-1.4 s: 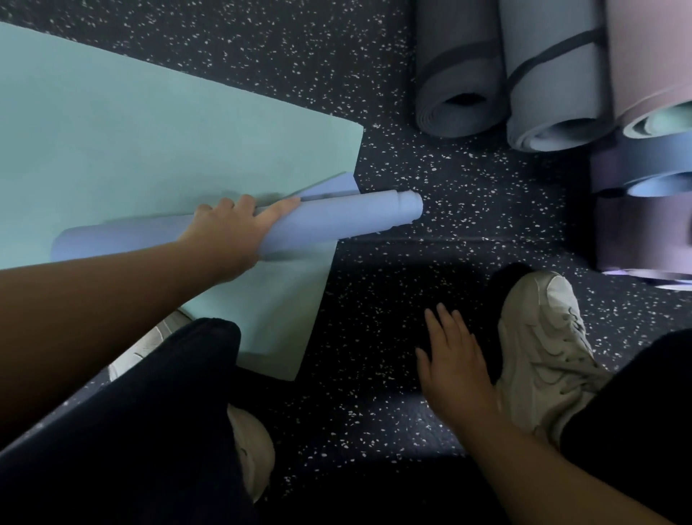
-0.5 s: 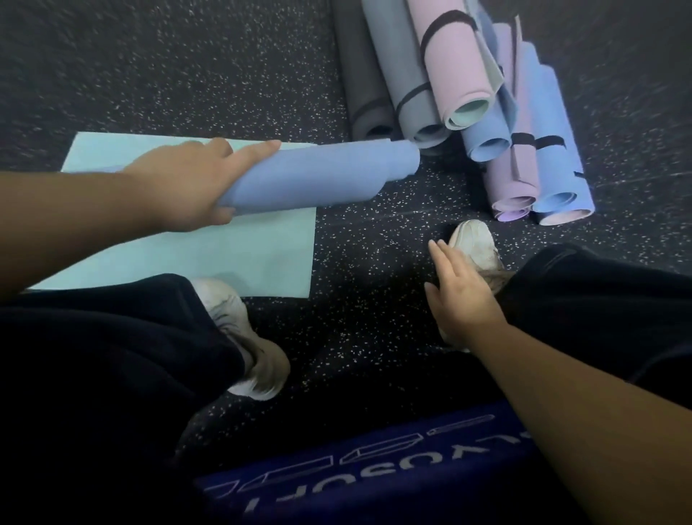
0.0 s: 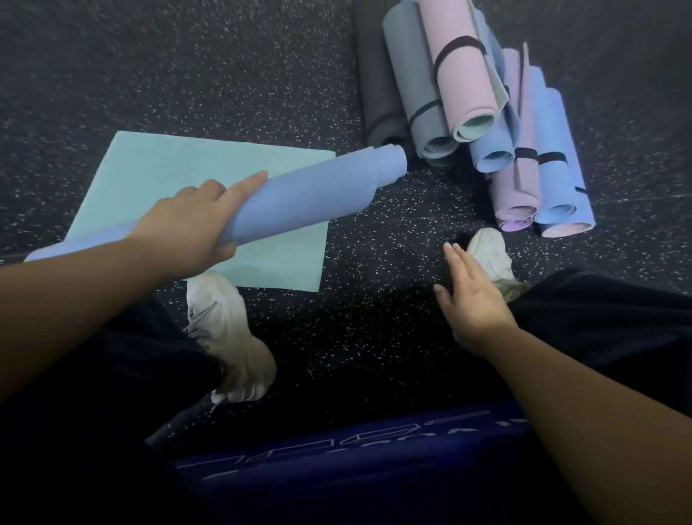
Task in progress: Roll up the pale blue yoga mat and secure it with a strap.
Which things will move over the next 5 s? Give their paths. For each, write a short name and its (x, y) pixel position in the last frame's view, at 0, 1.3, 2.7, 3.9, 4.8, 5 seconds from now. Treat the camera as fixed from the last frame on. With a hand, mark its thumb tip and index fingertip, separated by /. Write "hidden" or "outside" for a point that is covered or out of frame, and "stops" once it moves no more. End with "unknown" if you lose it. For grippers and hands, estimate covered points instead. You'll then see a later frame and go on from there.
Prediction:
pale blue yoga mat: (227, 214) (244, 227) (342, 234) (335, 225) (278, 163) (288, 126)
black elastic strap: hidden hidden hidden hidden (427, 136) (480, 65)
left hand: (235, 240)/(256, 166) (246, 262)/(275, 188) (343, 248)/(354, 196) (330, 243)/(336, 190) (274, 207)/(245, 91) (278, 187)/(230, 44)
right hand: (438, 282)/(447, 241) (423, 306)/(432, 268) (347, 350)/(335, 342) (348, 340)/(339, 319) (441, 177)/(450, 118) (484, 121)/(497, 41)

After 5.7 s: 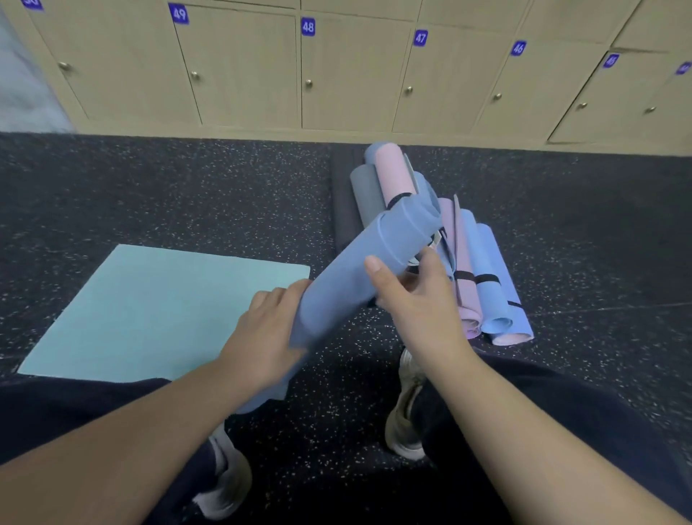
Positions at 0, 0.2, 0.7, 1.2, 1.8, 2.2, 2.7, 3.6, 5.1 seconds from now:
pale blue yoga mat: (335, 298) (340, 322) (324, 371) (318, 373) (326, 389) (322, 373) (327, 367) (339, 364) (344, 353)
black elastic strap: (378, 274) (376, 283) (341, 314) (342, 326) (344, 322) (340, 306) (341, 304) (359, 320) (370, 288)
left hand: (305, 342)/(307, 277) (316, 344)/(340, 303) (309, 285)/(322, 306) (305, 294)/(331, 309) (331, 332)/(344, 317) (307, 296)/(333, 300) (322, 295)/(338, 292) (330, 308)/(365, 305) (364, 363)/(357, 303)
right hand: (364, 261)/(382, 240) (332, 290)/(359, 255) (303, 366)/(326, 321) (296, 338)/(317, 325) (327, 339)/(329, 351) (324, 325)/(313, 329) (341, 316)/(324, 316) (353, 354)/(339, 320) (364, 318)/(354, 280)

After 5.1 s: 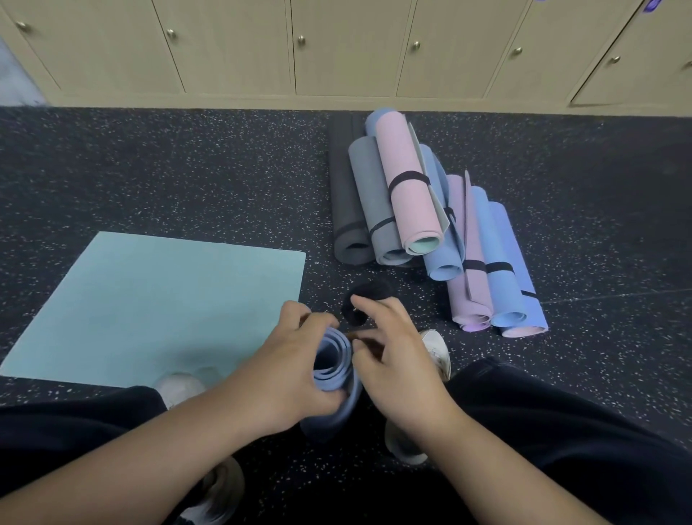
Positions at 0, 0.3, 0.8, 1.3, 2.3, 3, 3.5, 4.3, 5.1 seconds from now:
pale blue yoga mat: (331, 381) (328, 383) (323, 375) (335, 378) (344, 385) (322, 344) (348, 325) (312, 311) (308, 317)
black elastic strap: (363, 301) (366, 302) (351, 328) (342, 346) (315, 354) (328, 350) (325, 347) (302, 282) (303, 305)
left hand: (354, 395)/(348, 317) (343, 390)/(329, 338) (340, 365)/(318, 313) (331, 366)/(355, 307) (297, 332)/(291, 336) (294, 320)/(300, 315) (355, 360)/(363, 285) (313, 354)/(356, 302) (300, 327)/(337, 308)
right hand: (356, 337)/(343, 292) (350, 326)/(344, 297) (362, 344)/(329, 323) (346, 363)/(332, 301) (340, 362)/(322, 300) (358, 319)/(367, 259) (323, 336)/(350, 268) (306, 361)/(329, 290) (312, 366)/(353, 322)

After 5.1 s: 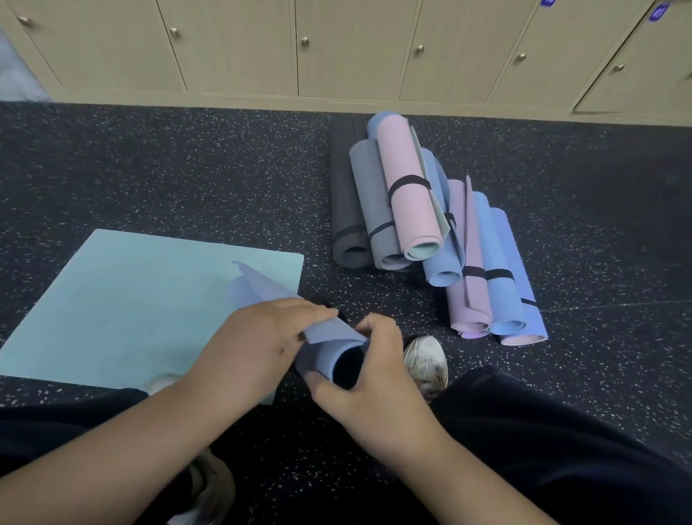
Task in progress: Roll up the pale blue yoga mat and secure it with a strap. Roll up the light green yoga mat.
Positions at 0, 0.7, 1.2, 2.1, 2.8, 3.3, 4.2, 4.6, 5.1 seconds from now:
pale blue yoga mat: (301, 325) (310, 319) (341, 288) (474, 188) (457, 211) (462, 209) (462, 209) hidden hidden
black elastic strap: (297, 312) (295, 332) (326, 275) (486, 182) (465, 216) (466, 223) (466, 223) hidden hidden
light green yoga mat: (160, 308) (160, 308) (160, 308) (160, 308) (160, 308) (160, 308) (160, 308) (160, 308) (190, 279)
left hand: (293, 335)/(332, 315) (307, 332)/(316, 281) (348, 322)/(354, 245) (466, 286)/(479, 211) (411, 300)/(416, 266) (368, 300)/(377, 265) (271, 357)/(274, 327) (283, 358)/(281, 330) (250, 342)/(257, 328)
right hand: (304, 375)/(348, 331) (350, 349)/(335, 295) (385, 319)/(391, 269) (498, 244)/(506, 222) (465, 261)/(468, 240) (432, 294)/(433, 261) (294, 350)/(292, 320) (290, 346)/(288, 324) (289, 340)/(284, 317)

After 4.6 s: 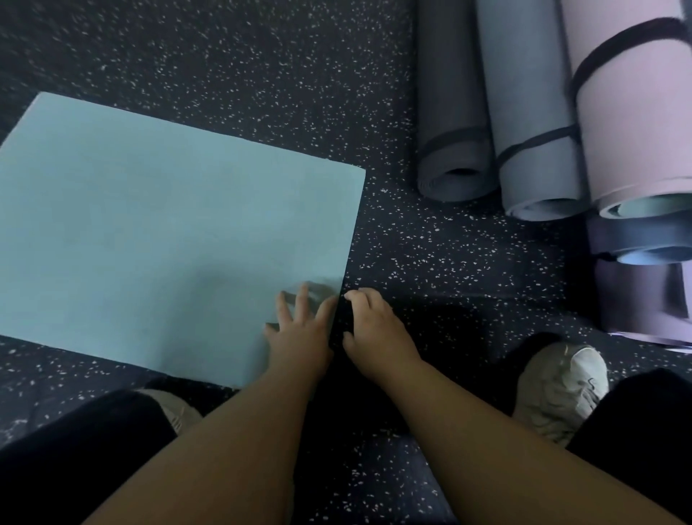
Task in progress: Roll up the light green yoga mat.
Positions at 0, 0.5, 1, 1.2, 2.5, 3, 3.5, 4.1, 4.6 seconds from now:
light green yoga mat: (168, 238) (166, 236) (265, 192) (322, 198) (279, 224) (283, 230) (284, 229) (281, 224) (279, 220)
left hand: (333, 335)/(332, 290) (286, 310)/(296, 286) (332, 297)/(336, 307) (282, 295)/(297, 286) (300, 331)/(284, 310) (283, 369)/(286, 325) (282, 376)/(271, 366) (280, 324)/(263, 310) (294, 375)/(277, 341)
right hand: (348, 327)/(345, 288) (349, 320)/(341, 278) (380, 306)/(377, 296) (338, 310)/(349, 312) (345, 307)/(339, 299) (335, 371)/(335, 335) (345, 386)/(348, 357) (331, 316)/(332, 307) (339, 319)/(341, 325)

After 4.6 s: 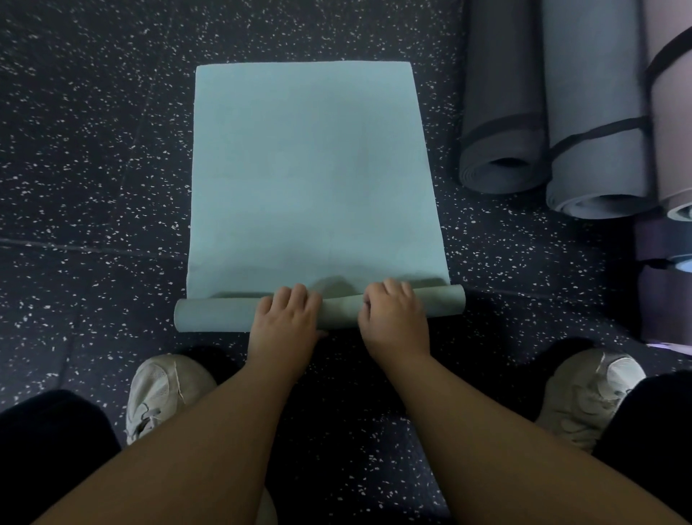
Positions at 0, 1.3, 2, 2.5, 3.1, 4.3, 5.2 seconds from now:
light green yoga mat: (316, 197) (314, 184) (314, 175) (312, 206) (310, 203) (308, 191) (309, 176)
left hand: (317, 356)/(302, 321) (323, 319)/(310, 285) (328, 274)/(319, 229) (328, 291)/(331, 269) (325, 297)/(332, 265) (340, 280)/(330, 226) (313, 250)/(328, 203)
right hand: (368, 304)/(369, 310) (374, 307)/(367, 287) (367, 295)/(377, 242) (368, 311)/(373, 298) (362, 349)/(370, 289) (356, 316)/(362, 267) (367, 299)/(375, 251)

